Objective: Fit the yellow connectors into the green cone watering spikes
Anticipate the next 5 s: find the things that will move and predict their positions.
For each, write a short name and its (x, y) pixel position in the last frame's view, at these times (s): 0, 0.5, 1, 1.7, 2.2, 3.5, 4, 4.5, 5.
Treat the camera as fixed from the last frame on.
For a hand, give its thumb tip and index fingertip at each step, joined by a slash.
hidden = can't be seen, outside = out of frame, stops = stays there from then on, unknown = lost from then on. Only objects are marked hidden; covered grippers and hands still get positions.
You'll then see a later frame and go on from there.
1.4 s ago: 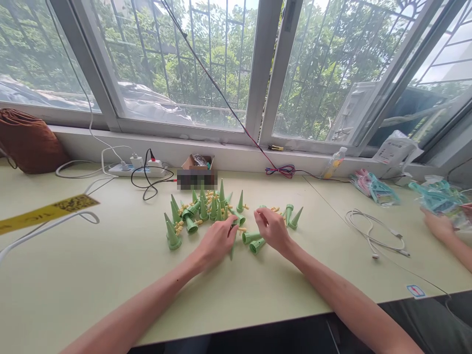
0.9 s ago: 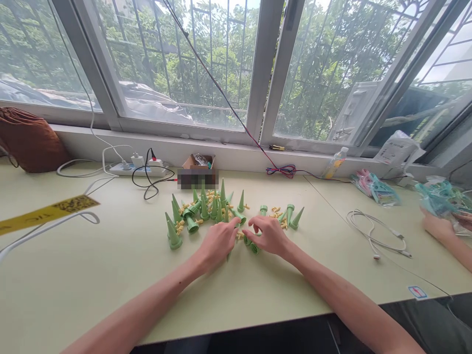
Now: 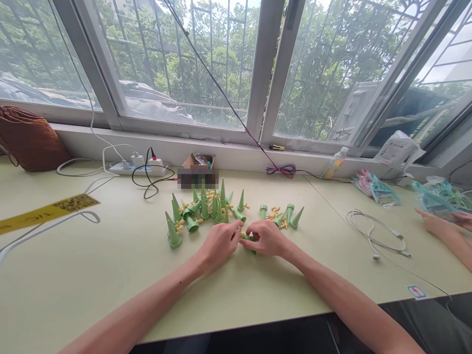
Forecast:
green cone watering spike: (251, 237) (252, 235) (253, 225) (252, 224) (251, 225) (241, 228) (242, 228) (241, 223) (240, 220)
left hand: (239, 229)/(242, 234) (237, 238)/(235, 243) (228, 239)/(227, 246) (239, 227)/(223, 241) (246, 234)/(240, 224) (238, 233)/(237, 236) (240, 231)/(234, 237) (244, 227)/(234, 233) (245, 225)/(236, 222)
right hand: (243, 241)/(252, 242) (247, 235)/(253, 238) (253, 222)/(255, 230) (254, 221)/(253, 227) (253, 222)/(251, 229) (270, 218)/(269, 216) (274, 220)/(268, 218) (269, 219)/(263, 217) (254, 218)/(248, 220)

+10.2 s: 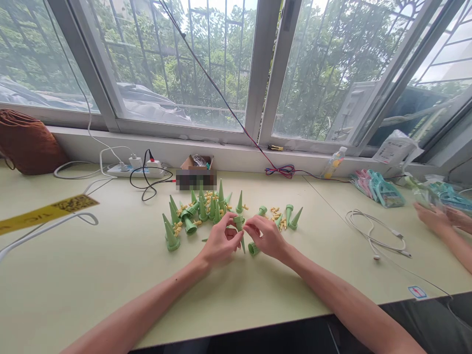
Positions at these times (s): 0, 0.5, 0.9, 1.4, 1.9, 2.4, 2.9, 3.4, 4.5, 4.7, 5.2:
green cone watering spike: (240, 229) (240, 229) (240, 229) (241, 228) (242, 228) (240, 226) (240, 226) (242, 231) (231, 223) (231, 222) (235, 227)
left hand: (246, 230)/(240, 223) (246, 231)/(240, 223) (246, 231)/(240, 223) (247, 230)/(240, 222) (246, 227)/(242, 221) (241, 221)/(238, 218) (240, 219)/(237, 217) (245, 223)/(241, 221) (234, 214)/(229, 214) (234, 214)/(229, 214) (238, 218)/(233, 217)
right hand: (246, 227)/(247, 231) (247, 227)/(247, 232) (247, 228)/(248, 233) (247, 227)/(247, 233) (248, 226)/(248, 232) (250, 224)/(249, 231) (249, 225)/(249, 231) (252, 223)/(250, 228) (249, 228)/(246, 227) (260, 214)/(257, 216) (264, 223)/(265, 225)

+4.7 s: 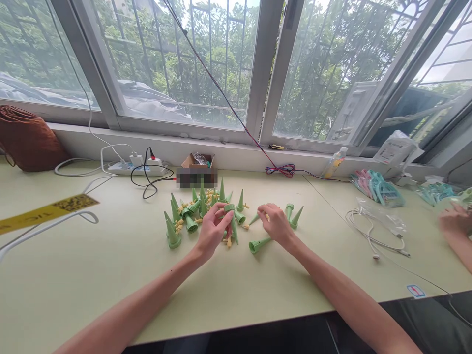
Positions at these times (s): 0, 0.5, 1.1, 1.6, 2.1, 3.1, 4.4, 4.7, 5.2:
green cone watering spike: (232, 220) (235, 225) (240, 229) (242, 228) (242, 228) (241, 229) (242, 233) stops
small yellow connector: hidden hidden (257, 209) (249, 218) (248, 219) (246, 219) (246, 225) (249, 228) (250, 225)
left hand: (235, 212)/(230, 213) (239, 216)/(234, 215) (244, 221)/(239, 218) (245, 221)/(240, 220) (245, 222)/(241, 223) (243, 224)/(240, 222) (245, 225)/(243, 225) (248, 231)/(247, 231) (248, 232)/(248, 235)
right hand: (260, 213)/(257, 215) (264, 222)/(266, 224) (261, 212)/(255, 212) (255, 218)/(249, 218) (255, 219)/(249, 219) (252, 221)/(245, 220) (249, 225)/(249, 231) (252, 223)/(261, 235) (252, 220)/(260, 235)

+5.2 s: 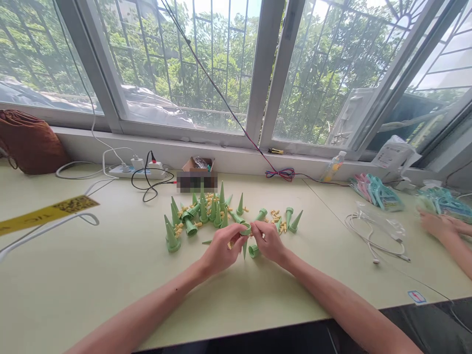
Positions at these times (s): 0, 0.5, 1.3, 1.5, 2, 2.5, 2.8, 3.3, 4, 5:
left hand: (247, 236)/(248, 239) (243, 224)/(239, 224) (246, 232)/(241, 235) (245, 233)/(243, 236) (246, 233)/(242, 238) (247, 233)/(244, 238) (248, 232)/(242, 237) (248, 233)/(241, 237) (247, 231)/(243, 233) (245, 225)/(241, 222)
right hand: (252, 224)/(259, 239) (250, 227)/(246, 226) (249, 229)/(257, 241) (249, 229)/(255, 242) (249, 230)/(255, 241) (250, 229)/(255, 242) (250, 230)/(255, 242) (249, 230)/(255, 243) (248, 228)/(253, 242) (252, 224)/(253, 237)

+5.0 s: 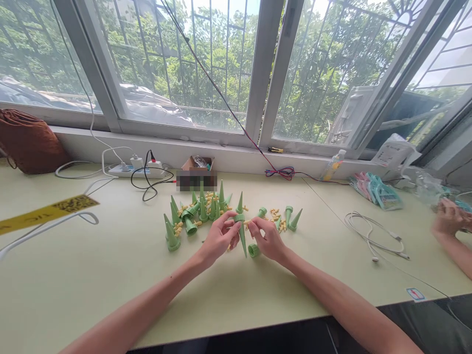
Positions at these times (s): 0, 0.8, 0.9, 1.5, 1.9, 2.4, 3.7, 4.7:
green cone watering spike: (242, 232) (239, 231) (236, 232) (239, 239) (235, 241) stops
small yellow connector: (246, 223) (247, 222) (244, 222) (245, 232) (243, 232) (246, 225) (242, 225) (248, 217)
left hand: (245, 223)/(240, 221) (242, 225)/(240, 223) (240, 225)/(239, 224) (242, 231)/(239, 228) (238, 230)/(235, 229) (237, 229)/(235, 226) (239, 224)/(239, 232) (237, 230)/(239, 230)
right hand: (251, 223)/(253, 235) (253, 218)/(251, 231) (247, 225)/(248, 230) (246, 236)/(250, 241) (247, 234)/(247, 239) (248, 227)/(249, 230) (247, 227)/(244, 229) (252, 219)/(249, 220)

